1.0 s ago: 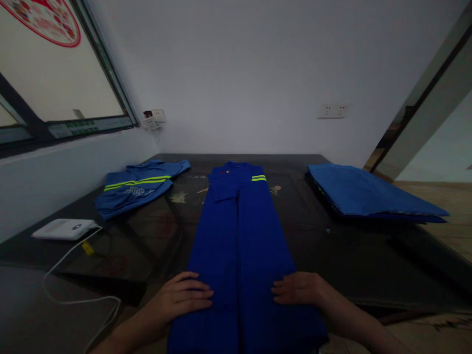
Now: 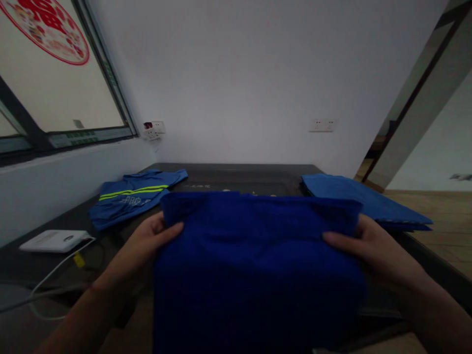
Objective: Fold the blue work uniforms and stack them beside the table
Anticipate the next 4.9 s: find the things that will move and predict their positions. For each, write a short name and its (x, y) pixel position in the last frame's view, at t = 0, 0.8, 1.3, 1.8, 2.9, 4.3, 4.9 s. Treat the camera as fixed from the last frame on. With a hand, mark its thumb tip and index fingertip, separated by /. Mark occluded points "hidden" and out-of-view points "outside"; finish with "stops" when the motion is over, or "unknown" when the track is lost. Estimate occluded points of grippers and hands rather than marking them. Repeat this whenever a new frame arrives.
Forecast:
dark royal blue work shirt: (254, 270) (241, 237) (238, 234) (239, 238) (240, 255) (242, 244) (241, 244)
right hand: (321, 250)/(303, 226) (262, 195)/(261, 194) (263, 192)/(265, 186) (266, 197)/(265, 190) (246, 195)/(255, 195) (254, 183)/(248, 180) (251, 197)/(254, 194)

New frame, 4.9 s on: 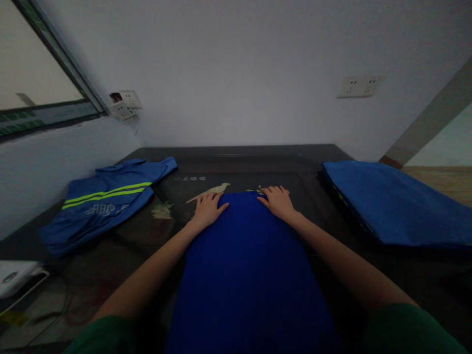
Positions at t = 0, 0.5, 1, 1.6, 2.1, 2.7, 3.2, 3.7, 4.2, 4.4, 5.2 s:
left hand: (226, 202)/(223, 193) (205, 188)/(206, 188) (206, 189)/(209, 186) (241, 204)/(243, 194) (240, 203)/(241, 191) (240, 202)/(241, 191) (242, 201)/(242, 191) (279, 221)/(281, 204) (263, 211)/(265, 200) (239, 206)/(240, 196) (185, 258)/(187, 238)
right hand: (258, 198)/(261, 192) (261, 184)/(260, 183) (261, 190)/(259, 189) (249, 206)/(247, 198) (278, 200)/(277, 201) (268, 195)/(266, 183) (281, 196)/(280, 185) (280, 201)/(281, 183) (282, 202)/(276, 189) (268, 207)/(267, 196) (306, 245)/(300, 228)

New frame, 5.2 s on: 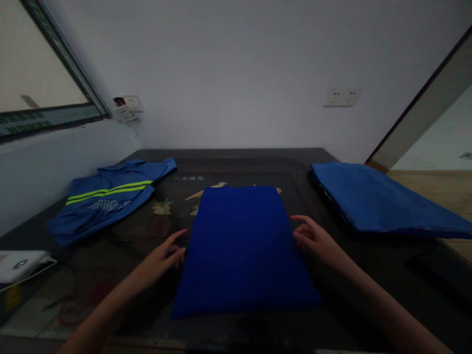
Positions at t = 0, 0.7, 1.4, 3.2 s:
left hand: (187, 244)/(187, 229) (187, 271)/(189, 250) (230, 274)/(238, 253) (203, 208)/(203, 209)
right hand: (293, 231)/(289, 218) (296, 268)/(296, 242) (267, 266)/(257, 242) (282, 231)/(280, 217)

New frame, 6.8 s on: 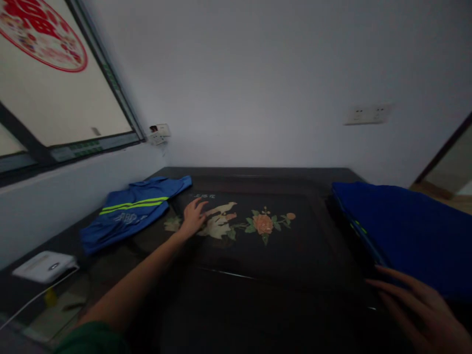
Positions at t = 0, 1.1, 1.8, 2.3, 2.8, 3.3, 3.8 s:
light blue shirt with reflective stripes: (134, 209) (155, 209) (212, 267) (265, 322) (272, 336) outside outside
left hand: (204, 214)/(207, 203) (177, 226)/(182, 217) (255, 341)/(267, 326) outside (186, 282)/(196, 264) (203, 307)/(217, 287) outside

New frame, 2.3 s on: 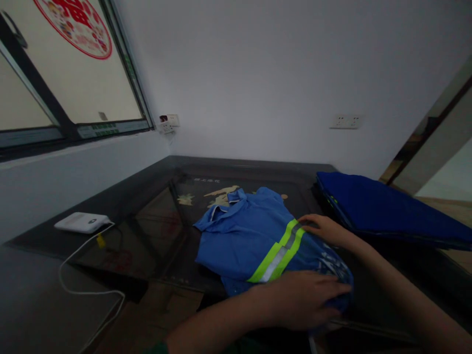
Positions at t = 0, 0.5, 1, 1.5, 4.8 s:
light blue shirt with reflective stripes: (269, 246) (273, 257) (284, 261) (308, 277) hidden
left hand: (340, 311)/(351, 289) (209, 230)/(215, 220) (229, 235)/(237, 225) (252, 286)/(266, 272) unknown
right hand: (301, 226)/(296, 223) (244, 251)/(238, 245) (268, 278)/(250, 258) (314, 297)/(298, 294) unknown

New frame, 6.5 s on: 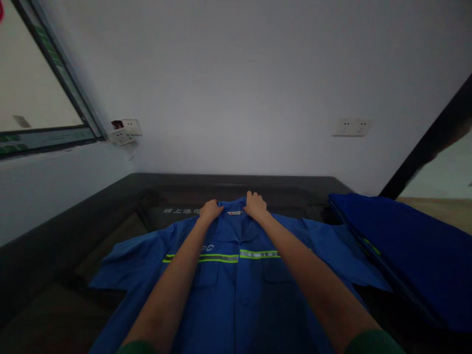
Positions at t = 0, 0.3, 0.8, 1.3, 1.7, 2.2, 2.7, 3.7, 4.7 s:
light blue shirt with reflective stripes: (237, 285) (238, 285) (240, 292) (239, 296) (238, 295) (236, 307) stops
left hand: (223, 206)/(218, 205) (211, 202)/(215, 201) (214, 206)/(214, 203) (215, 199)/(215, 202) (215, 201)/(224, 200) (217, 219)/(222, 217) (245, 237)/(235, 226) (249, 249)/(257, 237) (220, 220)/(225, 214)
right hand: (246, 203)/(248, 196) (258, 204)/(254, 199) (257, 205)/(259, 206) (255, 207)/(253, 203) (260, 210)/(251, 208) (245, 211)/(245, 210) (253, 214)/(243, 212) (272, 220)/(259, 217) (241, 231)/(239, 223)

